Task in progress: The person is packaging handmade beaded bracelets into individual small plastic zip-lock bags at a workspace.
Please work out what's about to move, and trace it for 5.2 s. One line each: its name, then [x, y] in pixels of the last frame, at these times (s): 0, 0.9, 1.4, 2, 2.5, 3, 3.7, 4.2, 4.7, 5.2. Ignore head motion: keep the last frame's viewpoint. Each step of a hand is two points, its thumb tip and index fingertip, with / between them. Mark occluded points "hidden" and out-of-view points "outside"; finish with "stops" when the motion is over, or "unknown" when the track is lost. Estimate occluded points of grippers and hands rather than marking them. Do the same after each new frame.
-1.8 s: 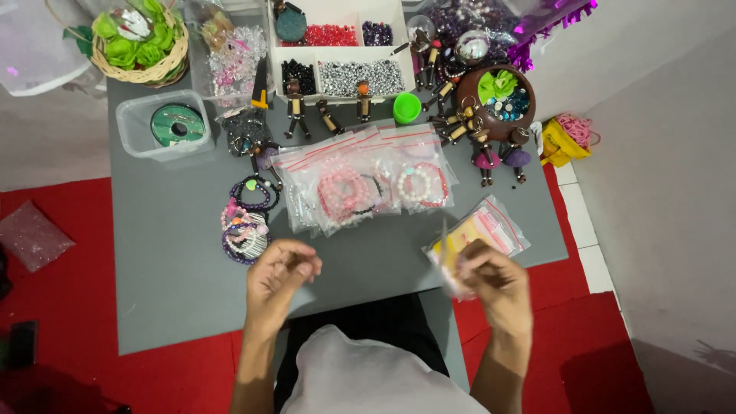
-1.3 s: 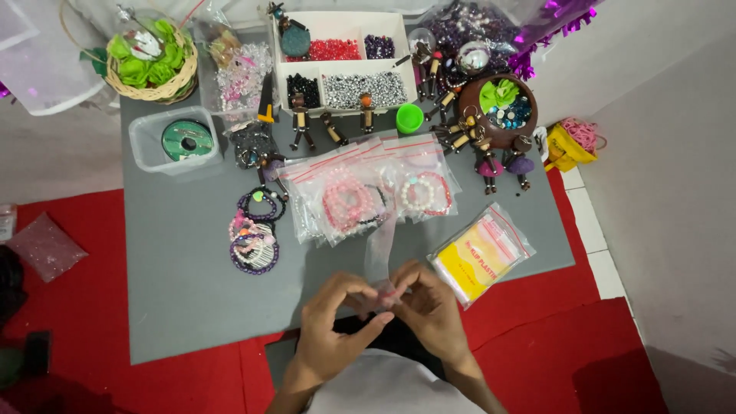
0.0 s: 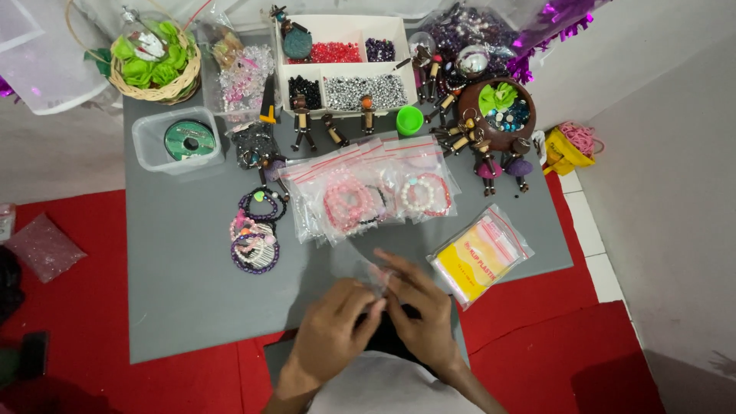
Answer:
small clear zip-lock bag: [370, 267] [381, 265] [373, 274] [349, 274] [225, 255] [233, 254] [268, 255] [335, 262] [350, 260] [352, 264]
purple beaded bracelet: [254, 252] [254, 252] [254, 252] [254, 252] [254, 252] [274, 255] [345, 268] [398, 233] [392, 258] [391, 252]
left hand: [379, 306]/[374, 301] [338, 254]/[332, 249] [391, 314]/[373, 234] [365, 292]/[346, 251] [255, 269]/[197, 246] [261, 272]/[207, 242] [290, 279]/[248, 237] [352, 282]/[328, 238] [370, 278]/[343, 233] [367, 275]/[344, 234]
right hand: [386, 297]/[372, 271] [417, 282]/[425, 242] [389, 301]/[387, 256] [401, 266]/[398, 256] [296, 296]/[277, 272] [294, 278]/[286, 261] [355, 258]/[352, 244] [414, 218]/[415, 206] [400, 242]/[386, 237] [396, 260]/[383, 237]

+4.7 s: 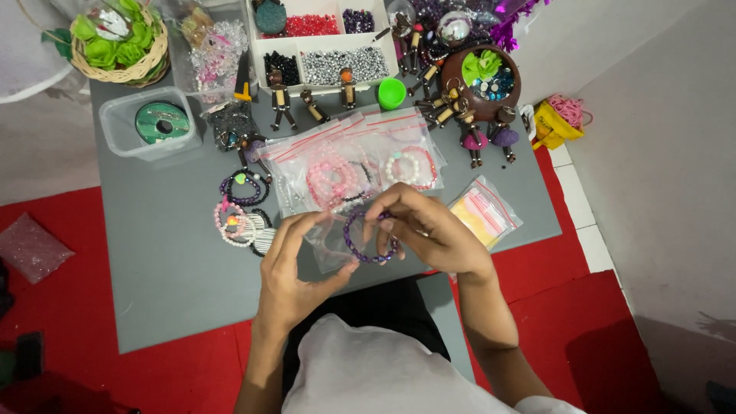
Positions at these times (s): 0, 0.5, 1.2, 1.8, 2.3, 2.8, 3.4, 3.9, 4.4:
small clear zip-lock bag: [335, 241] [337, 245] [350, 244] [357, 240] [351, 243] [353, 231] [365, 228] [357, 225] [360, 220]
purple beaded bracelet: [371, 236] [370, 230] [367, 233] [364, 235] [351, 250] [349, 239] [362, 242] [362, 241] [366, 238]
left hand: [357, 258]/[326, 213] [354, 256]/[327, 214] [366, 259]/[335, 213] [379, 252]/[344, 211] [381, 246]/[349, 211] [374, 239]/[344, 209] [354, 248]/[350, 234] [350, 242]/[345, 231] [355, 243]/[351, 230]
right hand: [385, 220]/[370, 215] [382, 238]/[366, 216] [379, 244]/[363, 210] [384, 228]/[371, 211] [373, 228]/[370, 201] [358, 254]/[376, 202] [391, 210]/[393, 198] [371, 229]/[374, 205] [377, 225]/[388, 204]

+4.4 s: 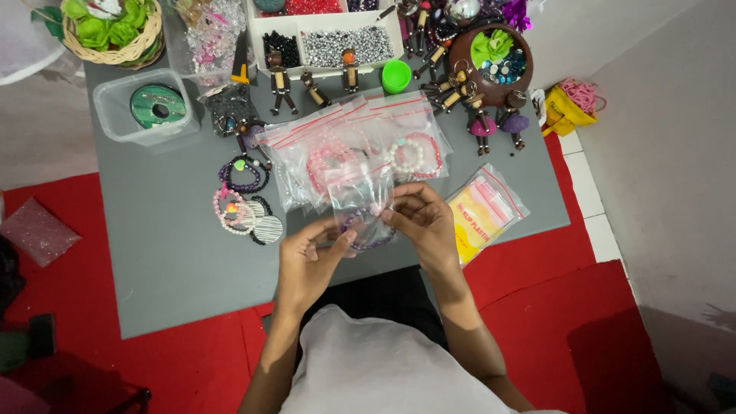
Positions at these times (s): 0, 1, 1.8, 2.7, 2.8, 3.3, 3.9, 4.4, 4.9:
small clear zip-lock bag: [362, 209] [349, 219] [346, 223] [357, 210] [361, 206] [372, 208] [361, 216] [346, 218] [346, 217]
left hand: [357, 232]/[353, 219] [371, 234]/[358, 214] [364, 229]/[354, 216] [361, 218]/[351, 202] [368, 223]/[356, 201] [366, 234]/[353, 205] [372, 230]/[363, 209] [369, 227]/[359, 222] [367, 219]/[356, 213]
right hand: [380, 215]/[392, 193] [379, 224]/[386, 202] [385, 227]/[385, 220] [377, 240]/[384, 210] [386, 227]/[391, 212] [387, 222]/[392, 208] [386, 223]/[395, 206] [377, 233]/[387, 212] [375, 235]/[384, 216]

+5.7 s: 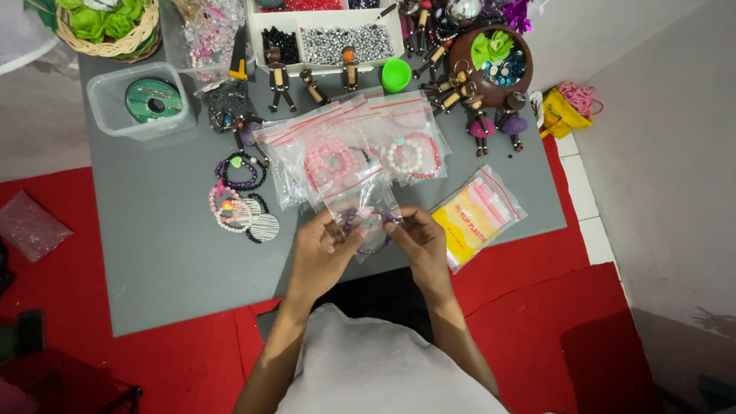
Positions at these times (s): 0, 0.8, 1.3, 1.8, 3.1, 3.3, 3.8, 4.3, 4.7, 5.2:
small clear zip-lock bag: [361, 212] [351, 215] [348, 214] [352, 211] [355, 213] [350, 216] [360, 220] [372, 236] [380, 224] [386, 233]
purple beaded bracelet: [367, 231] [361, 232] [355, 231] [361, 230] [366, 230] [361, 232] [363, 239] [369, 253] [379, 232] hidden
left hand: [370, 231]/[362, 204] [363, 229]/[355, 207] [364, 225]/[355, 225] [350, 210]/[359, 204] [359, 229]/[356, 200] [358, 226]/[355, 208] [371, 233]/[372, 218] [376, 246]/[380, 231] [357, 231]/[357, 222] [361, 227]/[368, 227]
right hand: [384, 228]/[388, 217] [388, 228]/[392, 218] [382, 237]/[386, 235] [388, 233]/[393, 228] [382, 235]/[392, 213] [380, 236]/[393, 215] [383, 227]/[387, 201] [388, 218]/[386, 217] [390, 225]/[388, 221] [374, 243]/[385, 209]

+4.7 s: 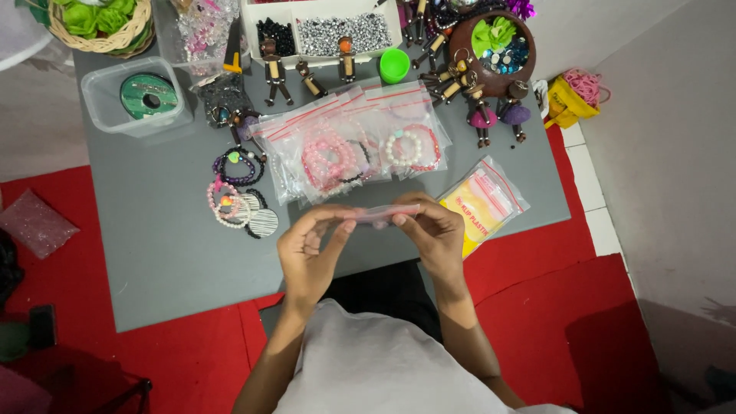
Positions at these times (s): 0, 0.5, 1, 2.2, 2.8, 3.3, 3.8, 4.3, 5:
small clear zip-lock bag: [379, 216] [384, 224] [379, 229] [370, 227] [366, 224] [368, 221] [372, 218] [371, 223] [373, 228]
purple beaded bracelet: [378, 224] hidden hidden hidden [362, 227] [364, 227] [367, 224] [370, 229] [372, 233]
left hand: [356, 223]/[355, 214] [359, 218]/[366, 219] [359, 223]/[364, 222] [349, 222]/[354, 226] [337, 218]/[344, 221] [337, 220]/[343, 224] [340, 215]/[344, 220] [341, 220]/[347, 225] [344, 220]/[351, 228]
right hand: [389, 217]/[388, 212] [373, 235]/[383, 201] [367, 226]/[367, 225] [360, 221]/[361, 223] [376, 216]/[378, 213] [387, 214]/[389, 213] [397, 209]/[399, 208] [388, 217]/[396, 218] [373, 230]/[377, 227]

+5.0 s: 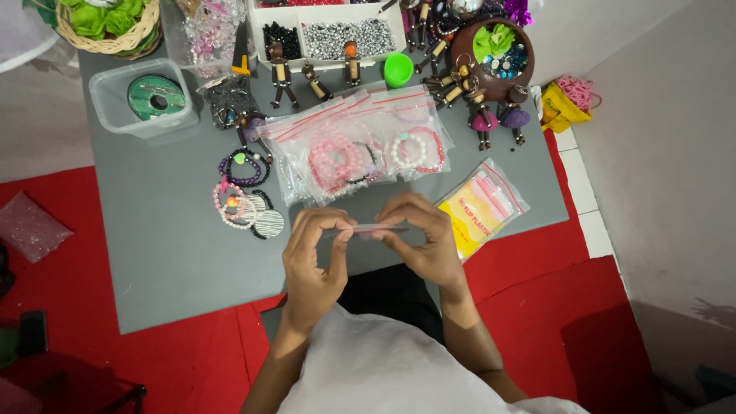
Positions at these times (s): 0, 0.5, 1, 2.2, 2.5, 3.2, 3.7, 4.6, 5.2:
small clear zip-lock bag: [375, 230] [365, 231] [374, 221] [389, 234] [386, 235] [375, 239] [351, 219] [387, 134] [387, 134]
purple beaded bracelet: [374, 235] [362, 234] [383, 238] hidden hidden [371, 242] [353, 234] [389, 145] [389, 145]
yellow-labelled pack of zip-lock bags: [480, 208] [480, 208] [480, 208] [480, 208] [480, 208] [480, 208] [480, 208] [480, 208] [464, 221]
left hand: [347, 222]/[354, 230] [331, 223]/[334, 232] [327, 231]/[331, 220] [358, 238]/[362, 238] [354, 233]/[358, 238] [348, 240]/[351, 241] [304, 221]/[304, 198] [331, 240]/[329, 220] [341, 277]/[343, 270]
right hand: [374, 232]/[378, 229] [380, 229]/[383, 227] [390, 227]/[391, 221] [360, 245]/[369, 235] [361, 239]/[370, 235] [394, 229]/[397, 223] [382, 228]/[382, 217] [435, 153]/[438, 137] [501, 214]/[512, 196]

